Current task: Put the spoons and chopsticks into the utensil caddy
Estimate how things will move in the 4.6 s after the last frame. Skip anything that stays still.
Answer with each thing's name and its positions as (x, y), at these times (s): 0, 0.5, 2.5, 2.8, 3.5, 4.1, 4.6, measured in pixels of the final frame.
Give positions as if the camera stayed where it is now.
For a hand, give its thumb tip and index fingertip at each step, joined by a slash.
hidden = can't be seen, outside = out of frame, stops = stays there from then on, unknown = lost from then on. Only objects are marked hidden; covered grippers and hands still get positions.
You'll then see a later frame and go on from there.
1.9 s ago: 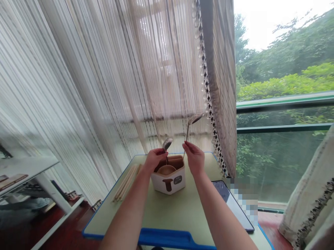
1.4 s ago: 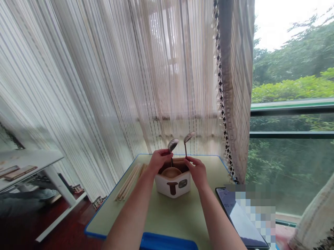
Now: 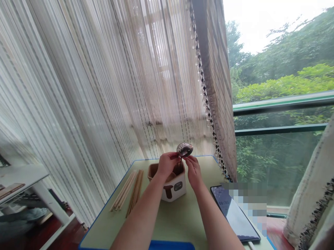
solid metal ladle: (180, 154) (187, 159) hidden hidden hidden hidden hidden
perforated metal ladle: (182, 155) (189, 158) (186, 156) stops
left hand: (181, 159)/(181, 155) (189, 162)/(190, 160) (188, 163)/(188, 159) (175, 165)/(174, 161) (119, 200)/(116, 192) (121, 200)/(122, 192) (124, 199)/(124, 192)
right hand: (188, 160)/(182, 157) (203, 159)/(201, 151) unknown

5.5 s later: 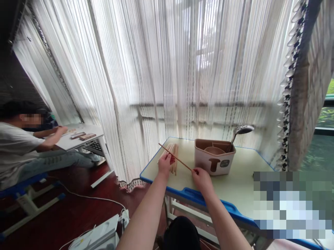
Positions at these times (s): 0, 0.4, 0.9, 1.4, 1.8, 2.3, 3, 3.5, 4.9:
brown wooden chopstick: (176, 158) (176, 156) (183, 142) (206, 122) (215, 117) (218, 120) (215, 129) (213, 133) (211, 135)
left hand: (171, 154)/(172, 154) (171, 153)/(170, 152) (186, 140)/(185, 137) (210, 116)/(209, 114) (218, 112)/(215, 109) (222, 116)/(220, 114) (221, 117)/(218, 116) (218, 120)/(215, 118) (176, 138)/(174, 136)
right hand: (193, 170)/(191, 172) (193, 170)/(190, 172) (191, 157)/(188, 154) (208, 127)/(206, 128) (217, 122)/(215, 122) (221, 125)/(219, 124) (219, 136)/(219, 138) (217, 139)/(216, 141) (186, 143)/(180, 141)

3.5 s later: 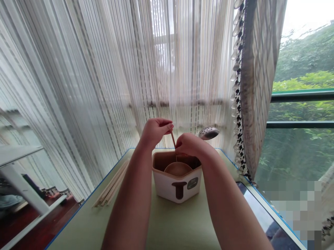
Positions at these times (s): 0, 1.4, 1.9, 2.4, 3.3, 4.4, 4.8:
brown wooden chopstick: hidden (118, 201) (118, 201) (123, 188) (120, 184) (114, 207) (155, 167)
left hand: (176, 126)/(174, 123) (125, 156)/(123, 153) (113, 168)/(115, 163) (123, 170)/(125, 164) (123, 165)/(125, 166) (117, 162)/(120, 156) (146, 131)/(147, 129)
right hand: (180, 151)/(179, 153) (108, 186)/(100, 181) (129, 193)/(123, 194) (131, 198)/(132, 196) (137, 190)/(135, 191) (125, 179)/(130, 188) (158, 153)/(158, 161)

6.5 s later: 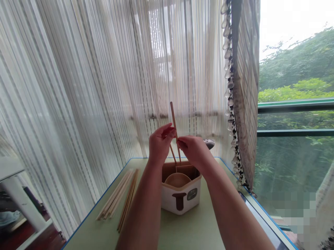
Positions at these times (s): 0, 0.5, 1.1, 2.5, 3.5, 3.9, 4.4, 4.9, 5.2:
brown wooden chopstick: (176, 136) (174, 146) (174, 149) (173, 154) (173, 151) (173, 153) stops
brown wooden chopstick: hidden hidden hidden hidden hidden hidden (124, 204) (134, 196) (140, 205)
left hand: (175, 132)/(173, 125) (175, 135)/(173, 132) (173, 135)/(171, 133) (169, 144)/(168, 141) (171, 142)/(169, 137) (141, 141)/(142, 134) (112, 187)/(115, 180) (120, 185)/(123, 178) (127, 184)/(127, 178)
right hand: (179, 142)/(178, 148) (178, 151)/(178, 157) (177, 152)/(176, 156) (176, 157)/(176, 160) (174, 157)/(175, 155) (160, 152)/(158, 148) (129, 207)/(124, 202) (134, 210)/(138, 210) (139, 211)/(143, 201)

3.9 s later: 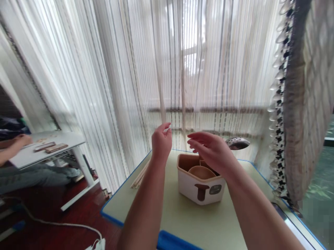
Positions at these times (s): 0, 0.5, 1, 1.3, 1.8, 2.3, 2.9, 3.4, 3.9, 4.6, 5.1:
brown wooden chopstick: hidden (152, 181) (159, 178) (164, 187) (157, 181) (158, 182) (171, 177) (203, 132) (197, 129) (203, 128) (200, 135)
left hand: (171, 130)/(171, 124) (143, 166)/(145, 161) (149, 166)/(150, 161) (153, 166)/(154, 162) (156, 164)/(157, 165) (158, 165)/(158, 165) (154, 154)/(157, 150) (201, 119)/(197, 115) (196, 119)/(194, 116) (203, 119)/(200, 115) (201, 124)/(198, 122)
right hand: (191, 141)/(188, 138) (155, 185)/(151, 180) (159, 188)/(162, 189) (163, 190)/(166, 184) (158, 185)/(156, 182) (157, 181)/(156, 185) (175, 178)/(177, 182) (209, 145)/(208, 150) (202, 140)/(201, 147) (208, 139)/(206, 145) (206, 147)/(205, 152)

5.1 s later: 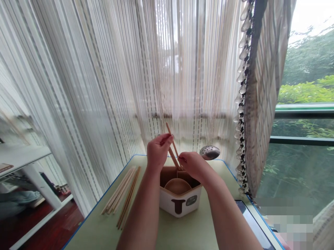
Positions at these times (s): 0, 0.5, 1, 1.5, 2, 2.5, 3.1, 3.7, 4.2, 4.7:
brown wooden chopstick: (175, 147) (174, 151) (174, 155) (174, 157) (174, 157) (174, 154) (179, 157) stops
left hand: (173, 138)/(172, 134) (172, 139)/(171, 137) (171, 142)/(171, 140) (170, 144)/(169, 143) (169, 154)/(170, 153) (171, 147)/(170, 145) (176, 154)/(175, 151) (175, 151)/(176, 148) (178, 153)/(179, 149) (180, 151)/(181, 146)
right hand: (181, 158)/(180, 163) (176, 158)/(177, 164) (175, 158)/(175, 163) (177, 161)/(175, 164) (174, 158)/(173, 160) (173, 154)/(173, 157) (176, 160)/(176, 161) (176, 152)/(174, 153) (178, 154)/(176, 157) (179, 154)/(177, 157)

